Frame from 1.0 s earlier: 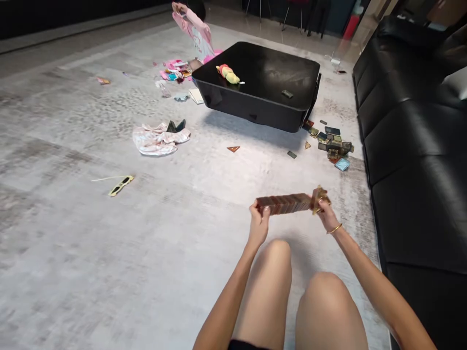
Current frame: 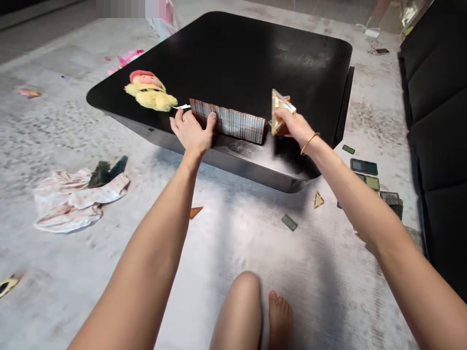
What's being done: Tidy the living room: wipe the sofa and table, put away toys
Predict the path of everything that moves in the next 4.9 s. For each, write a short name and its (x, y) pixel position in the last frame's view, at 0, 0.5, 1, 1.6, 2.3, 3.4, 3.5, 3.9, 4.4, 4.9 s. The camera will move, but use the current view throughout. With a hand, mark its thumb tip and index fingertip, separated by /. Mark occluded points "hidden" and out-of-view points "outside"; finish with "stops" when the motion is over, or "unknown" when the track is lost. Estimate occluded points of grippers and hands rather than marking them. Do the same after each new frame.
bunch of tan and red triangular tiles: (279, 112) (284, 121) (277, 128) (278, 132) (278, 132) (274, 129) (269, 133) stops
small green rectangular tile: (290, 223) (290, 223) (290, 223) (285, 223) (318, 206) (308, 134) (302, 138) (321, 176) (320, 242) hidden
small green rectangular tile: (288, 149) (288, 149) (288, 149) (288, 149) (288, 149) (309, 142) (309, 146) (333, 178) (323, 242) (321, 243)
left hand: (213, 112)/(197, 111) (217, 115)/(189, 98) (208, 170)/(188, 158) (226, 251)/(213, 241) (228, 250)/(214, 241) (303, 155)/(306, 138) (313, 160)/(316, 142) (338, 185)/(339, 169) (328, 242)/(328, 232) (341, 241)/(334, 242)
right hand: (281, 104)/(276, 115) (276, 107)/(282, 119) (291, 135)/(291, 127) (288, 230)/(285, 216) (317, 202)/(323, 202) (316, 121)/(312, 117) (312, 126)/(309, 123) (349, 195)/(356, 184) unknown

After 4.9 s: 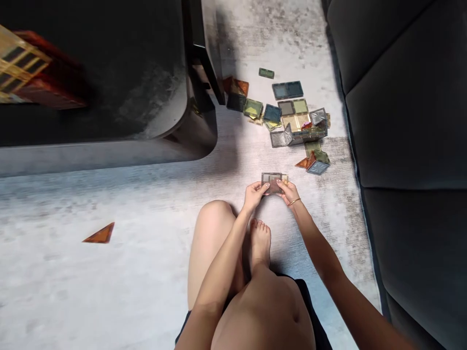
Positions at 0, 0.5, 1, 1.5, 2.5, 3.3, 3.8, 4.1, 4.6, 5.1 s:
stack of square magnetic tiles: (273, 183) (260, 181) (261, 186) (276, 199) (265, 180) (255, 178) (249, 178) (251, 173) (253, 168) (258, 172)
left hand: (272, 184)/(270, 187) (260, 182)/(256, 183) (262, 186)/(259, 188) (270, 195)/(274, 196) (256, 177)/(259, 174) (251, 176)/(254, 173) (246, 173)/(241, 167) (247, 167)/(240, 162) (250, 166)/(242, 161) (248, 168)/(252, 167)
right hand: (276, 181)/(276, 181) (321, 169)/(322, 162) (308, 176)/(310, 175) unknown

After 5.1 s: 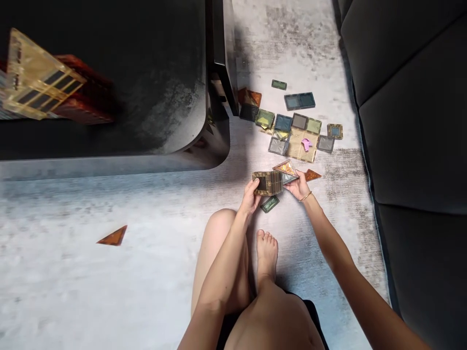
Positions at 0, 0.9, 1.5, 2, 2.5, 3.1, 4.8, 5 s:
stack of square magnetic tiles: (268, 183) (277, 187) stops
large translucent tan square plate: (302, 145) (302, 145) (302, 145) (302, 145) (302, 145) (302, 145) (302, 145) (312, 150)
bunch of orange triangular tiles: (312, 176) (304, 176) (309, 177) (308, 177) (312, 184) stops
gray square magnetic tile: (278, 146) (278, 146) (278, 146) (278, 146) (278, 146) (278, 146) (279, 143) (272, 158)
dark gray square magnetic tile: hidden hidden hidden hidden hidden hidden (308, 154) (312, 163)
left hand: (258, 179)/(262, 178) (273, 181)/(270, 176) (275, 183)/(270, 175) (276, 183)/(269, 175) (274, 183)/(268, 175) (274, 183)/(267, 175) (272, 146)/(271, 150) (264, 161)/(263, 167)
right hand: (293, 169)/(285, 172) (303, 171)/(305, 174) (296, 189)/(293, 184) (300, 185)/(304, 173) (316, 193)/(313, 183) (311, 184)/(303, 182) (310, 151)/(312, 160) (317, 159)/(316, 165)

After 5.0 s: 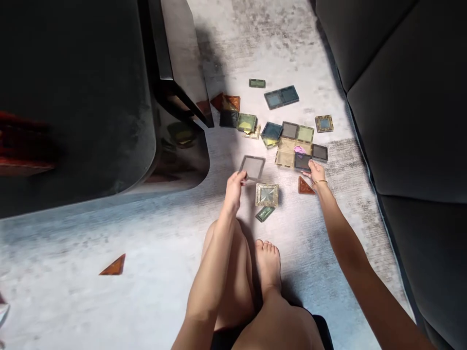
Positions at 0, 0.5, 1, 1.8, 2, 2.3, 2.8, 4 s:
large translucent tan square plate: (293, 155) (301, 169) (257, 221) (225, 254) (236, 271) (231, 278) (225, 236) (238, 230)
gray square magnetic tile: (252, 168) (267, 198) hidden hidden hidden hidden hidden hidden
dark gray square magnetic tile: (303, 162) (313, 179) (311, 210) hidden hidden hidden hidden hidden
small pink toy piece: (299, 150) (311, 164) (289, 208) hidden hidden hidden hidden hidden
left hand: (247, 171)/(248, 178) (259, 197)/(258, 201) (240, 223)/(244, 212) (191, 263)/(199, 251) (201, 264)/(209, 256) (204, 261)/(208, 256) (206, 232)/(211, 227) (216, 227)/(222, 223)
right hand: (307, 157)/(307, 164) (319, 181)/(316, 174) (320, 209)/(316, 201) (277, 215)/(269, 198) (286, 223)/(256, 213) (279, 222)/(266, 207) (285, 222)/(281, 203) (263, 195)/(263, 180)

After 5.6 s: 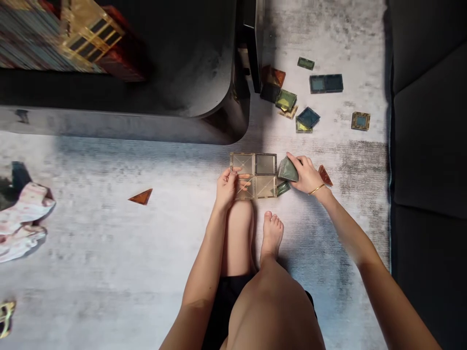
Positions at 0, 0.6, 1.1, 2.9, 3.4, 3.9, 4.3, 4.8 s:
bunch of tan and red triangular tiles: (98, 37) (98, 37) (98, 37) (98, 37) (98, 37) (98, 37) outside (57, 45)
stack of square magnetic tiles: (287, 170) (290, 157) (246, 159) outside stops
large translucent tan square plate: (253, 176) (284, 185) hidden outside stops
bunch of orange triangular tiles: (325, 175) (325, 175) (325, 175) (315, 174) (236, 186) (242, 187) (213, 175) (157, 131)
left hand: (238, 169)/(240, 170) (268, 156)/(276, 166) unknown
right hand: (292, 181)/(287, 154) (291, 175)/(293, 125) (260, 177)/(236, 118) (299, 177)/(314, 170) (233, 179)/(246, 175) (237, 174)/(224, 169) (200, 162)/(187, 151) (129, 98)/(98, 97)

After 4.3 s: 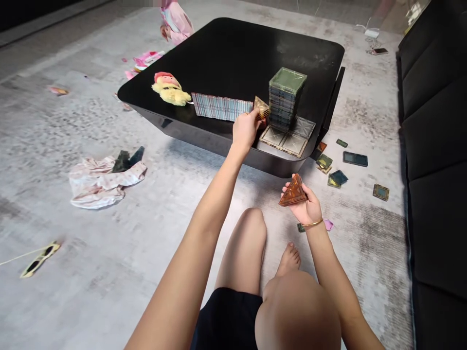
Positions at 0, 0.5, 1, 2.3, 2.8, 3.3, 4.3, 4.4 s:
bunch of tan and red triangular tiles: (260, 110) (248, 123) (250, 131) (276, 134) (262, 123) stops
bunch of orange triangular tiles: (293, 193) (284, 165) (270, 143) (279, 124) (262, 119) stops
left hand: (262, 116)/(261, 110) (241, 123)/(239, 120) (237, 135)/(250, 135) (259, 141)/(258, 130) (255, 142)/(250, 129) (279, 164)/(273, 146) (285, 165)/(275, 147) (289, 181)/(289, 168)
right hand: (300, 183)/(295, 177) (291, 154)/(286, 152) (278, 128)/(272, 129) (279, 118)/(284, 109) (263, 134)/(259, 125) (295, 155)/(293, 146) (321, 153)/(322, 146) (325, 164)/(327, 157)

